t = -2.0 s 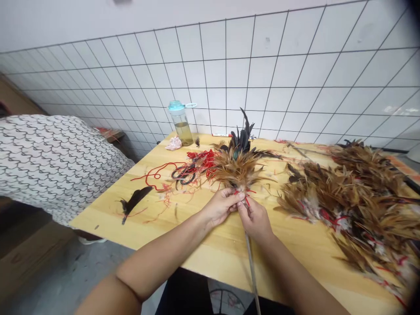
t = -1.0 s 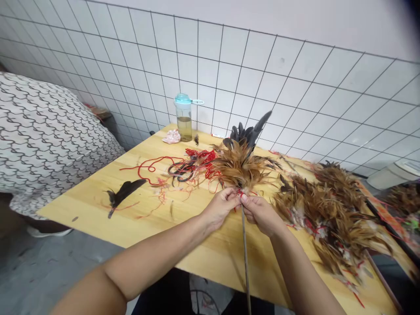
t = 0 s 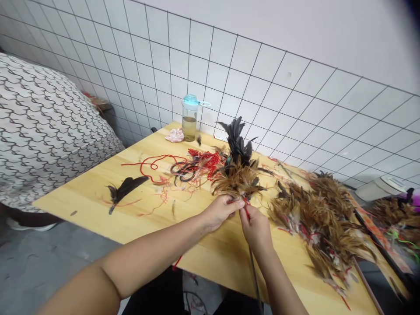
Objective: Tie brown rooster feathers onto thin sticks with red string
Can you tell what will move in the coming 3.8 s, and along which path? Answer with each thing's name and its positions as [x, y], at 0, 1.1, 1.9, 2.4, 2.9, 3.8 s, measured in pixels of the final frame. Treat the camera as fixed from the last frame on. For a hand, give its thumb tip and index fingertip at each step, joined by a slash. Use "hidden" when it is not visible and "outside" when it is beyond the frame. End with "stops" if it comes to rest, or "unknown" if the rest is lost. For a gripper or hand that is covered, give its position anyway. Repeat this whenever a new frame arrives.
feather duster on a thin stick: [239, 179] [248, 185] [248, 186] [247, 191] [247, 190] [247, 196]
length of red string: [246, 209] [187, 252] [184, 255] [182, 256] [178, 265] [179, 265]
left hand: [247, 203]/[245, 206] [246, 207]/[239, 214] [248, 209]/[241, 215] [250, 219]/[245, 219] [250, 216]/[248, 211] [249, 224]/[246, 222]
right hand: [241, 207]/[239, 213] [240, 211]/[233, 220] [238, 214]/[230, 217] [234, 222]/[234, 222] unknown

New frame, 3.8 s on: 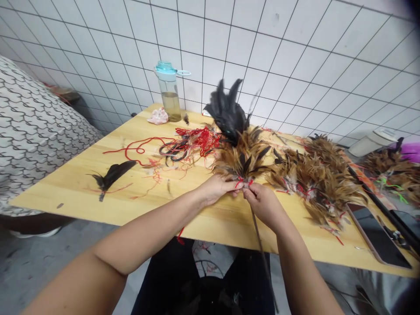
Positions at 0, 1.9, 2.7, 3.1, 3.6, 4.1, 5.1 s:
feather duster on a thin stick: [241, 161] [245, 157] [267, 155] [231, 194] [318, 177] [323, 170] [261, 165]
length of red string: [181, 234] [212, 218] [205, 205] [192, 161] [192, 173] [165, 179] [222, 223]
left hand: [246, 186]/[244, 186] [251, 191]/[252, 185] [234, 180]/[232, 185] [251, 127]/[245, 132] [218, 169]/[211, 168] [135, 168]/[135, 165] [249, 184]/[243, 186]

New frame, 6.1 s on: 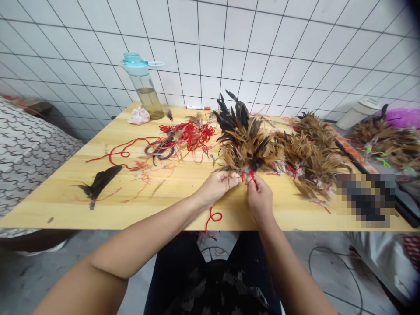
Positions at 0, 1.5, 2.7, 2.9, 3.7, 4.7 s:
feather duster on a thin stick: [245, 151] [222, 172] [289, 147] [310, 139] [277, 142] [249, 139]
length of red string: [214, 215] [200, 217] [140, 189] [130, 184] [167, 185] [232, 176]
left hand: [245, 178]/[240, 183] [219, 184]/[218, 189] unknown

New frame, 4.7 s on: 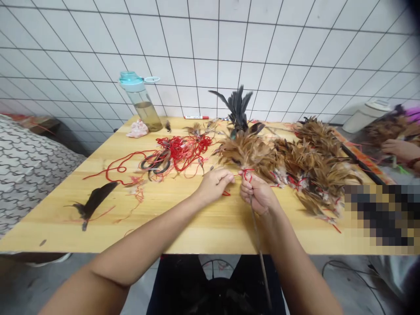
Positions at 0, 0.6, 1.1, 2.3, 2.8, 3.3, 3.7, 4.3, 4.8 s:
feather duster on a thin stick: [244, 152] [245, 146] [233, 153] [221, 152] [223, 151] [229, 150] [234, 149] [235, 150] [232, 151]
length of red string: [226, 192] [228, 185] [227, 190] [217, 189] [216, 188] [219, 188] [218, 188] [215, 185] [185, 211]
left hand: [234, 175]/[235, 183] [223, 159]/[220, 174] [244, 175]/[238, 179] [229, 168]/[225, 175] [231, 170]/[228, 180] [231, 170]/[228, 174] [223, 167]/[216, 169] [220, 163]/[214, 162] [217, 161]/[214, 158]
right hand: [243, 175]/[244, 175] [240, 175]/[242, 174] [230, 181]/[231, 180] [227, 182]/[225, 182] [222, 174]/[226, 187] [230, 172]/[233, 184] [237, 172]/[234, 180] [237, 175]/[238, 184] [232, 179]/[235, 189]

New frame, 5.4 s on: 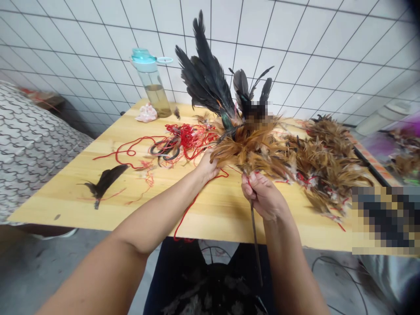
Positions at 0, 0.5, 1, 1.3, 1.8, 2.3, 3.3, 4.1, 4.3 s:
feather duster on a thin stick: [248, 147] [269, 146] [263, 151] [268, 150] [261, 147] [255, 148] [249, 152] [251, 149] [247, 148]
length of red string: [194, 201] [196, 200] [200, 191] [202, 189] [219, 173] [249, 176] [245, 177] [247, 175] [234, 182]
left hand: [230, 153]/[228, 150] [232, 152]/[228, 157] [234, 155]/[229, 160] [233, 156]/[230, 159] [255, 184]/[256, 174] [245, 177]/[247, 181] [254, 172]/[242, 176] [253, 170]/[247, 176] [252, 168]/[242, 178]
right hand: [247, 175]/[251, 186] [265, 169]/[265, 175] [257, 176]/[257, 179] [263, 173]/[262, 179] [260, 170]/[258, 179] [253, 170]/[251, 177] [246, 175]/[245, 177] [248, 175]/[247, 187] [247, 175]/[244, 183]

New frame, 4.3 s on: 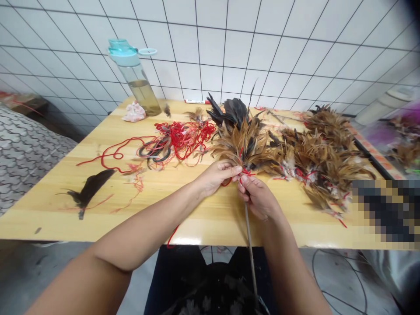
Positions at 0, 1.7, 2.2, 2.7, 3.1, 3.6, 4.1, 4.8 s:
feather duster on a thin stick: [240, 145] [326, 155] [317, 162] [269, 151] [264, 151] [260, 155] [256, 154] [267, 152]
length of red string: [227, 183] [248, 195] [260, 204] [240, 199] [238, 198] [242, 198] [240, 198] [235, 196]
left hand: [245, 167]/[236, 178] [273, 178]/[268, 182] [260, 170]/[261, 169] [265, 183]/[266, 186] [260, 179]/[262, 183] [257, 181]/[260, 184] [257, 182]/[260, 188] [246, 157]/[246, 155]
right hand: [241, 175]/[239, 184] [320, 194]/[298, 195] [312, 189]/[294, 188] [265, 179]/[263, 188] [266, 180]/[262, 192] [260, 192]/[259, 204] [254, 191]/[256, 205] [265, 177]/[258, 184]

